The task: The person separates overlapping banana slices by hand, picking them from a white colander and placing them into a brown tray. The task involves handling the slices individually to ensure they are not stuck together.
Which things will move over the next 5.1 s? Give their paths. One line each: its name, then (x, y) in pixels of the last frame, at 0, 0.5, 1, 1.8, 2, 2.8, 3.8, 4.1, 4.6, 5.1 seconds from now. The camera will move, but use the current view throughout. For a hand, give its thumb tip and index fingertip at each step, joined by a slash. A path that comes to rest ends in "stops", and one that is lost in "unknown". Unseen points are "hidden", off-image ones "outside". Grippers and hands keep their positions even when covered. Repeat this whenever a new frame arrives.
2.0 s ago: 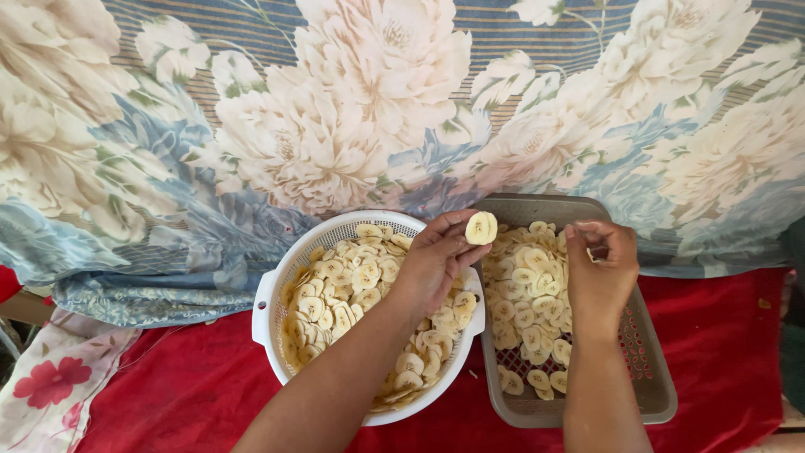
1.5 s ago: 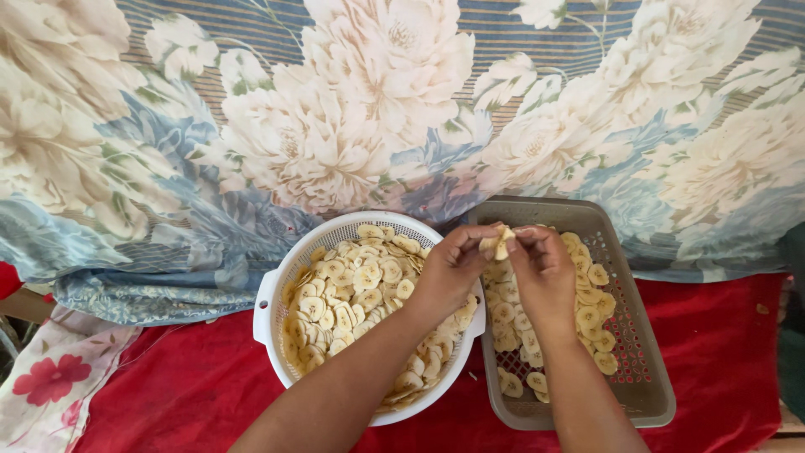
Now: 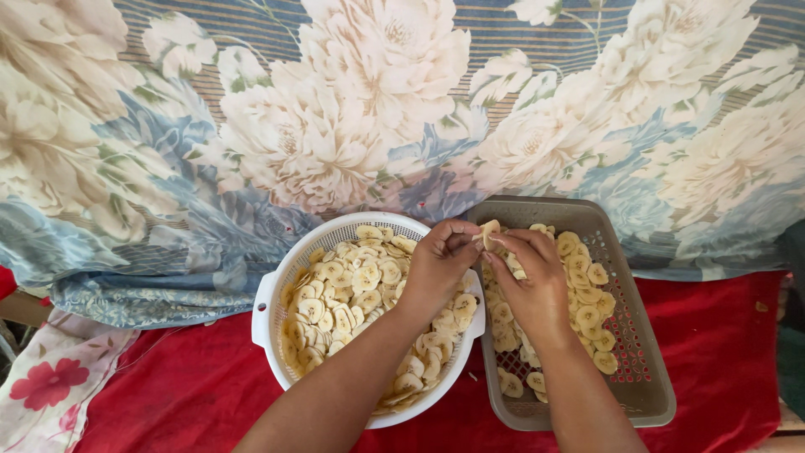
bunch of banana slices: hidden hidden hidden hidden hidden (404, 330) (488, 242) (477, 234) (476, 235) (472, 239)
left hand: (477, 246)/(479, 233) (471, 243)/(477, 218) (480, 252)/(477, 219) (465, 228)/(469, 209) (426, 314)/(426, 300) (402, 350)/(406, 314) (469, 233)/(475, 220) (478, 238)/(466, 210) (480, 241)/(474, 213) (479, 237)/(480, 219)
right hand: (490, 256)/(495, 234) (517, 240)/(521, 222) (502, 244)/(501, 231) (551, 234)/(546, 231) (575, 229)/(565, 234) (554, 236)/(550, 238) (530, 238)/(531, 227) (522, 246)/(523, 236) (500, 258)/(499, 239) (517, 245)/(518, 235)

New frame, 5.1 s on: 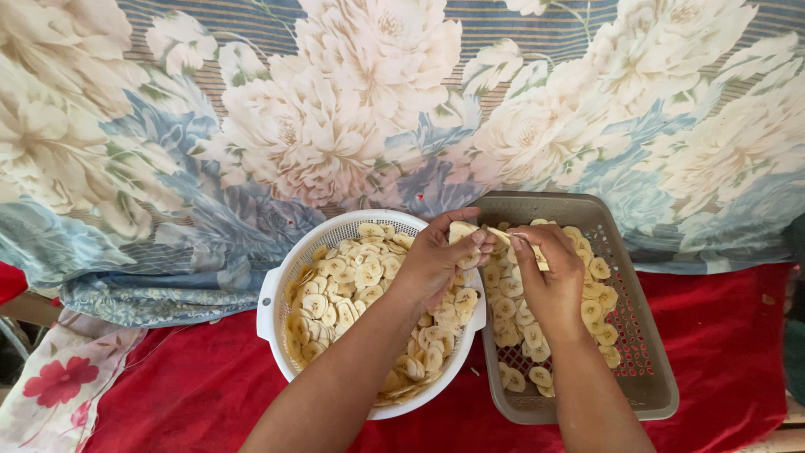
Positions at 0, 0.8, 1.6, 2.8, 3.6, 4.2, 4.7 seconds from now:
bunch of banana slices: (470, 237) (476, 238) (487, 264) (478, 258) (468, 222) (499, 243) (472, 231)
left hand: (478, 234)/(479, 217) (488, 250)/(474, 205) (488, 283)/(493, 208) (471, 249)/(486, 226) (466, 242)/(459, 192) (482, 269)/(485, 200) (467, 243)/(450, 183)
right hand: (515, 241)/(515, 232) (554, 232)/(565, 228) (502, 257)/(494, 238) (482, 267)/(484, 239) (549, 232)/(557, 228) (509, 244)/(518, 230) (545, 233)/(551, 230)

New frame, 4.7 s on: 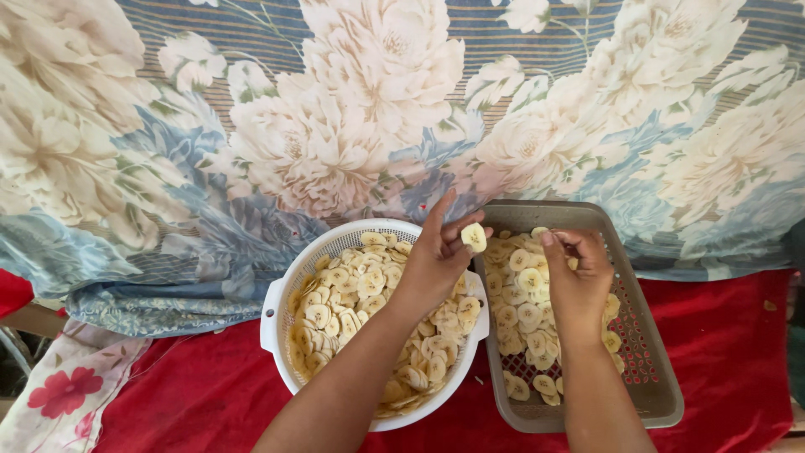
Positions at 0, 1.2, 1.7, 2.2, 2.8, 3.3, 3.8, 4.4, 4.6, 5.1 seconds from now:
large clump of banana slices: hidden hidden hidden hidden (378, 306) (383, 249) (483, 256) (475, 244) (482, 250) (480, 253)
left hand: (469, 249)/(451, 189) (360, 325)/(370, 297) (384, 337)/(378, 300) (377, 335)/(379, 289) (377, 325)/(376, 284) (376, 239)/(389, 225) (476, 245)/(489, 232) (469, 250)/(482, 220) (478, 260)/(491, 229) (470, 241)/(488, 233)
right hand: (545, 238)/(551, 235) (553, 240)/(548, 240) (546, 242)/(541, 245) (544, 244)/(541, 247) (541, 244)/(538, 246) (502, 259)/(501, 246) (502, 254)/(505, 245) (494, 262)/(502, 233) stops

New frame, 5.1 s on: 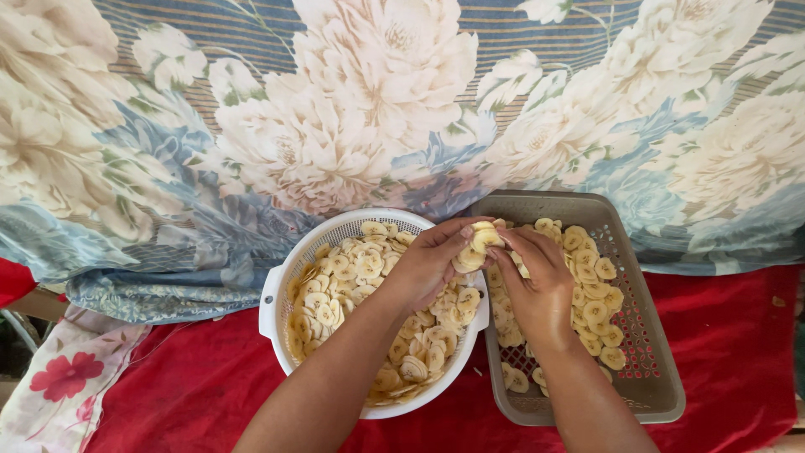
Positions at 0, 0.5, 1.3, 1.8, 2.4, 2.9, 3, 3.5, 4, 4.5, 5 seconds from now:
large clump of banana slices: (479, 244) (477, 244) (461, 225) (485, 242) (490, 239) (470, 234) (472, 236) (474, 241) (485, 247) (486, 251) (482, 245)
left hand: (470, 231)/(489, 223) (464, 226)/(486, 226) (446, 216)/(461, 203) (482, 262)/(495, 226) (486, 256)/(494, 224) (460, 234)/(469, 216) (462, 237)/(473, 220) (471, 242)/(478, 225) (477, 258)/(487, 227) (480, 258)/(493, 233) (473, 245)/(483, 224)
right hand: (494, 252)/(503, 229) (497, 256)/(500, 244) (555, 234)/(553, 215) (498, 246)/(511, 234) (507, 256)/(514, 231) (564, 237)/(566, 222) (553, 234)/(553, 218) (503, 253)/(509, 242) (575, 228)/(586, 225) (495, 255)/(506, 228) (505, 252)/(509, 241)

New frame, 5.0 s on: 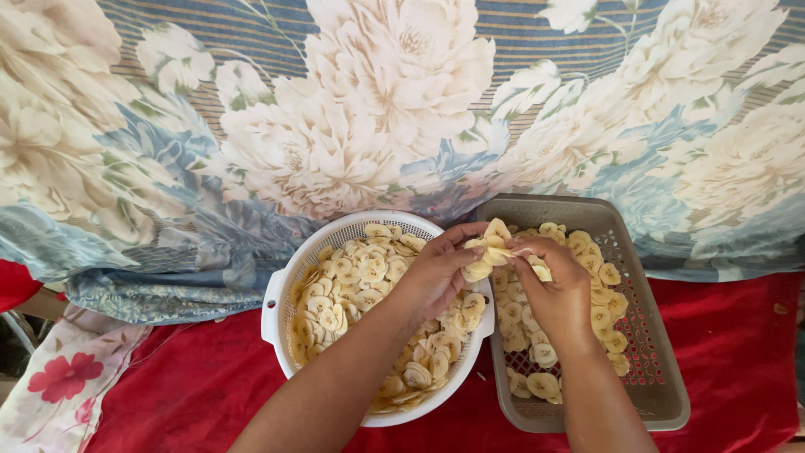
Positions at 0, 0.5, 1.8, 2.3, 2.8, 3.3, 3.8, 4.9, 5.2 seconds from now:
left hand: (479, 250)/(489, 229) (487, 252)/(490, 231) (474, 253)/(490, 224) (482, 278)/(499, 226) (484, 271)/(499, 224) (486, 261)/(497, 219) (488, 246)/(499, 251) (481, 251)/(487, 223) (489, 264)/(498, 230)
right hand: (512, 258)/(517, 248) (525, 250)/(533, 239) (585, 235)/(608, 216) (495, 265)/(501, 244) (500, 262)/(511, 253) (537, 251)/(548, 246) (521, 260)/(530, 251) (582, 238)/(587, 236) (505, 261)/(516, 234)

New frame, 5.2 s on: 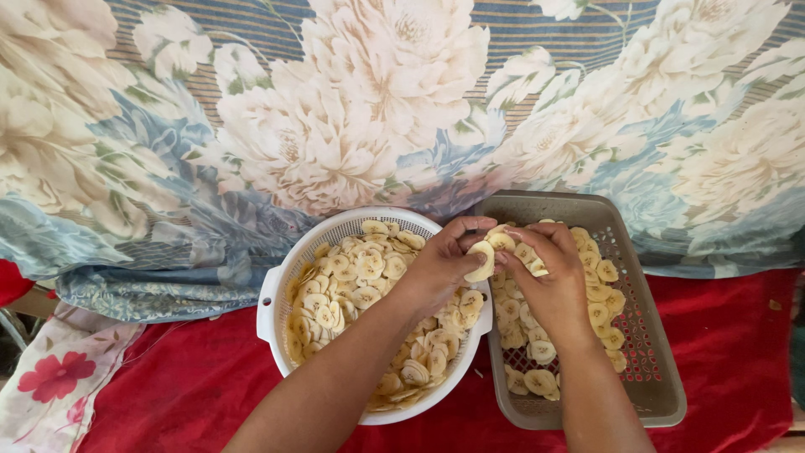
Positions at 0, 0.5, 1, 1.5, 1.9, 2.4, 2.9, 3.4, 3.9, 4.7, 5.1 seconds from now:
left hand: (485, 260)/(494, 227) (484, 262)/(496, 228) (484, 256)/(496, 225) (492, 263)/(508, 234) (498, 255)/(506, 250) (492, 252)/(495, 250) (492, 251)/(492, 248) (471, 250)/(484, 213) (487, 278)/(496, 201) (485, 250)/(476, 199) (496, 255)/(490, 199)
right hand: (500, 257)/(511, 230) (505, 260)/(510, 245) (578, 236)/(589, 229) (516, 254)/(516, 253) (534, 244)/(531, 241) (559, 238)/(553, 233) (603, 227)/(609, 231) (579, 234)/(581, 235) (501, 251)/(508, 236) (557, 236)/(559, 230) (518, 243)/(518, 236)

